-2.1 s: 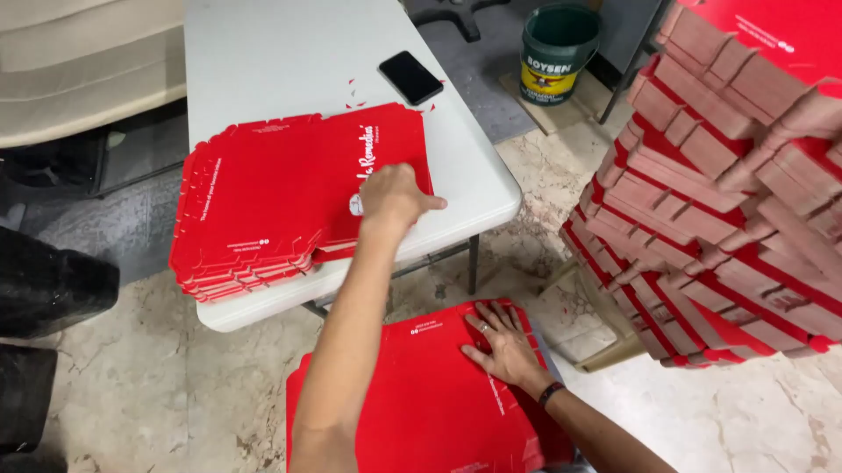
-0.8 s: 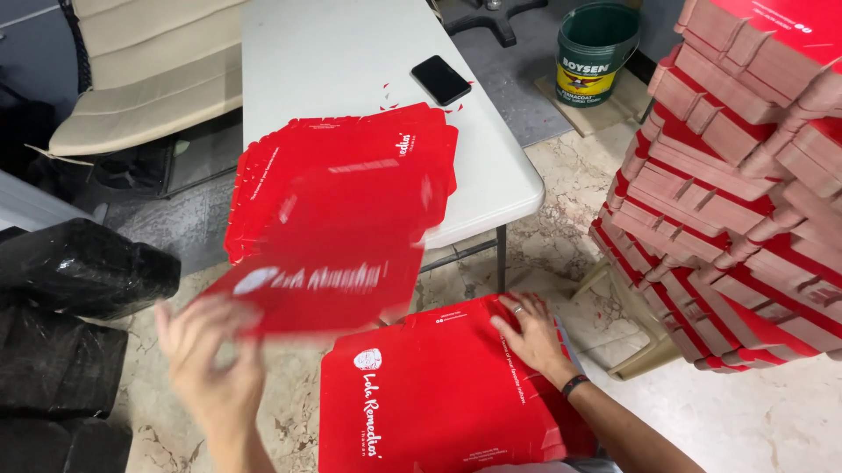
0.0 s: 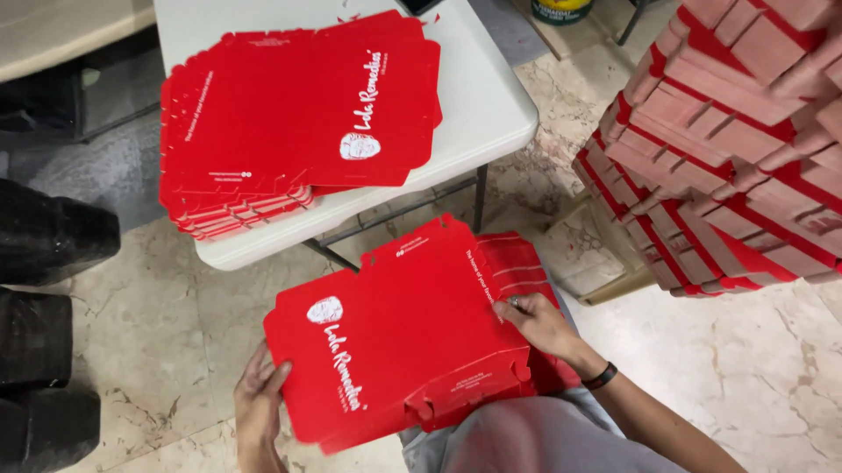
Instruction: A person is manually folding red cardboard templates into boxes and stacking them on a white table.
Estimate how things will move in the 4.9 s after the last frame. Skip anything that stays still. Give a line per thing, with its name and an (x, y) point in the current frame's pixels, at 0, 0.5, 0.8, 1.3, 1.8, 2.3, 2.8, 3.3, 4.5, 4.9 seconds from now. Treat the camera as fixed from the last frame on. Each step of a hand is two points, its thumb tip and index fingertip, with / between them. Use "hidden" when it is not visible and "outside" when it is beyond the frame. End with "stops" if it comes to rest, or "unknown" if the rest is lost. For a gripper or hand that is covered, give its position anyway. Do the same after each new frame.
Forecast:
stack of red cardboard templates: (507, 296) (436, 339) (456, 331) (394, 219) outside outside (235, 14) outside outside outside
left hand: (287, 364)/(266, 339) (305, 325)/(320, 327) (363, 318)/(366, 321) (225, 321)/(198, 300) (122, 107)/(46, 68) (82, 87)/(11, 68) (93, 86)/(104, 91) outside outside outside
right hand: (495, 304)/(521, 328) (536, 264)/(558, 255) (526, 277)/(521, 276) (566, 185)/(559, 159) outside outside outside outside outside outside

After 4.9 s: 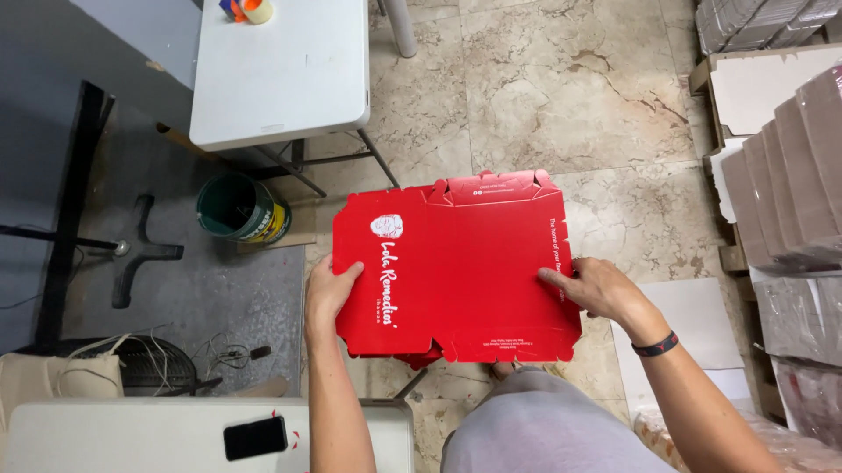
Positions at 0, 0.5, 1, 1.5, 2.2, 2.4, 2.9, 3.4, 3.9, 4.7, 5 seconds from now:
stack of red cardboard templates: (454, 272) (462, 275) (419, 272) stops
left hand: (372, 267)/(346, 258) (366, 274)/(349, 280) (352, 462)/(343, 442) outside outside outside outside outside outside outside outside

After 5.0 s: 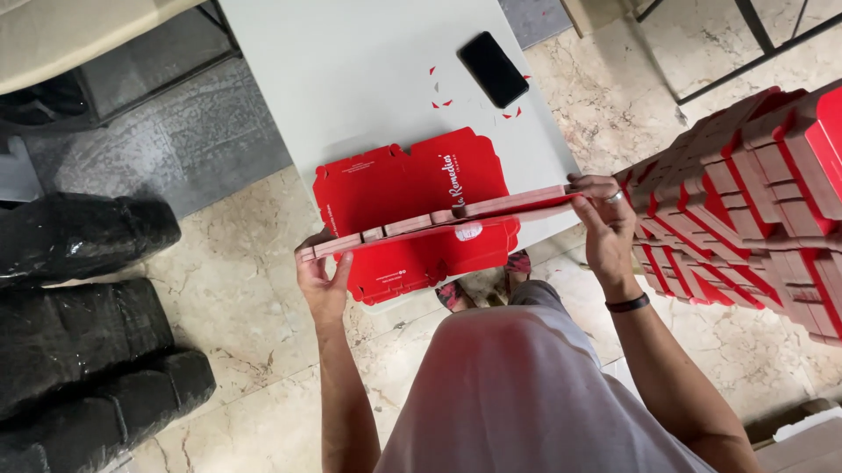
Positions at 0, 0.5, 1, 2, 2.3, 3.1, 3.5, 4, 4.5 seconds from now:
stack of red cardboard templates: (441, 223) (440, 231) (438, 231) (445, 254) (520, 317) (584, 403) (611, 396) (542, 343) (519, 349)
left hand: (352, 253)/(318, 235) (354, 254)/(314, 228) (344, 252)/(328, 229) (366, 282)/(348, 272) (447, 358)/(433, 353) (560, 391)/(552, 387) (490, 345)/(487, 327) (478, 355)/(472, 353) (452, 347)/(449, 348)
right hand: (578, 192)/(580, 193) (568, 224)/(569, 174) (541, 221)/(551, 194) (573, 244)/(613, 236) (618, 324)/(621, 313) (573, 405)/(584, 391) (602, 387)/(624, 389) (601, 331)/(628, 344) (562, 319)/(583, 290)

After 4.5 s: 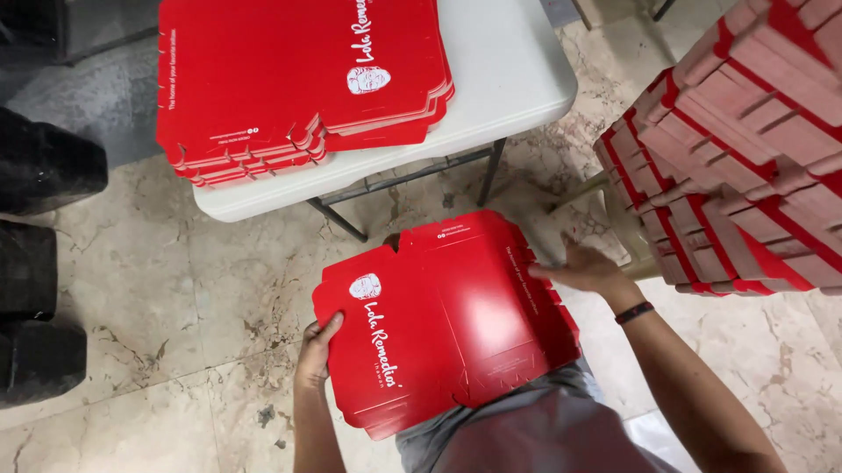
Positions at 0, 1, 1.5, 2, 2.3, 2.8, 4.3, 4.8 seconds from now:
stack of red cardboard templates: (445, 322) (435, 366) (450, 384) (437, 361) (441, 366) (447, 361) (426, 371) (425, 372)
left hand: (345, 313)/(344, 317) (404, 266)/(403, 267) (365, 293)/(388, 307) (344, 307)/(378, 329) (338, 317)/(377, 337) (338, 325)/(374, 346) (335, 334)/(367, 348) (337, 332)/(367, 348)
right hand: (516, 267)/(559, 243) (419, 276)/(468, 281) (398, 331)/(429, 308) (503, 366)/(486, 347) (499, 362)/(481, 353) (499, 344)/(474, 330) (484, 375)/(466, 341) (478, 335)/(461, 325)

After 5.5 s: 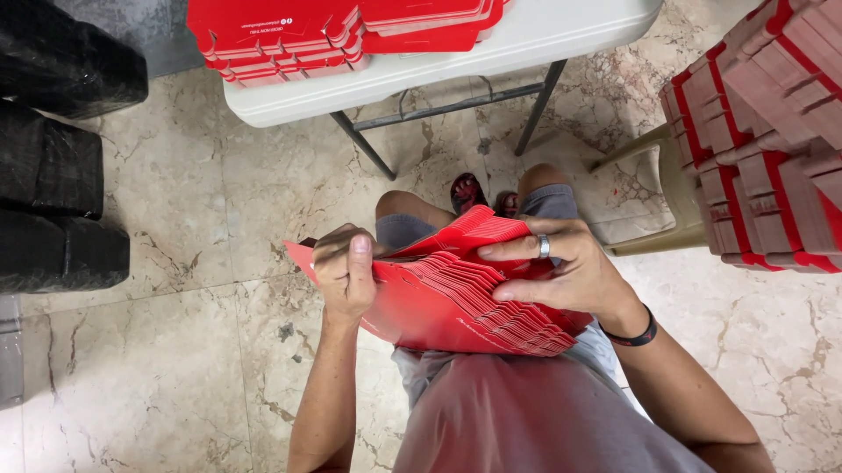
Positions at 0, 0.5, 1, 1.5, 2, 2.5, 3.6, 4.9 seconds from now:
stack of red cardboard templates: (437, 289) (436, 290) (436, 288) (438, 292) (431, 292) (434, 291) (432, 292) (583, 186)
single red cardboard template: (335, 16) (335, 16) (335, 16) (335, 16) hidden hidden hidden outside
left hand: (359, 238)/(386, 260) (358, 240)/(383, 264) (362, 236)/(375, 265) (363, 237)/(374, 265) (365, 235)/(385, 260) (366, 236)/(382, 262) (367, 249)/(381, 273) outside
right hand: (493, 297)/(485, 257) (495, 262)/(483, 243) (480, 302)/(472, 243) (483, 278)/(473, 244) (477, 316)/(466, 249) (479, 302)/(469, 247) (481, 314)/(468, 274) (603, 195)/(644, 160)

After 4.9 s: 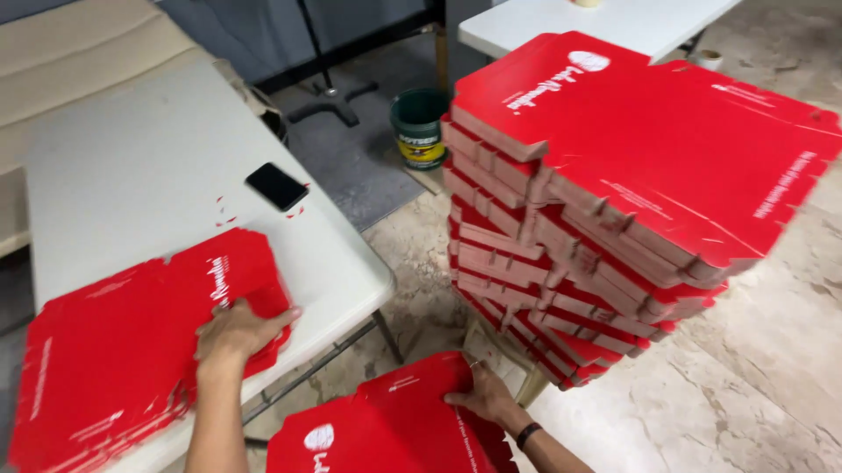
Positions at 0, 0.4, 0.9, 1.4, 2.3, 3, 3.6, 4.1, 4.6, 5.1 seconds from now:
stack of red cardboard templates: (388, 431) outside outside (353, 469) outside (352, 458) (356, 453) (331, 391) outside outside
single red cardboard template: (145, 335) (148, 338) (334, 417) (354, 457) hidden hidden hidden hidden hidden hidden
left hand: (299, 309)/(242, 307) (208, 297)/(213, 297) outside outside outside outside outside unknown
right hand: (443, 398)/(460, 353) (434, 404)/(444, 360) (466, 348)/(443, 333) outside (450, 428)/(468, 420) (474, 423)/(478, 378) (483, 406)/(476, 379) (508, 372)/(493, 350) outside outside

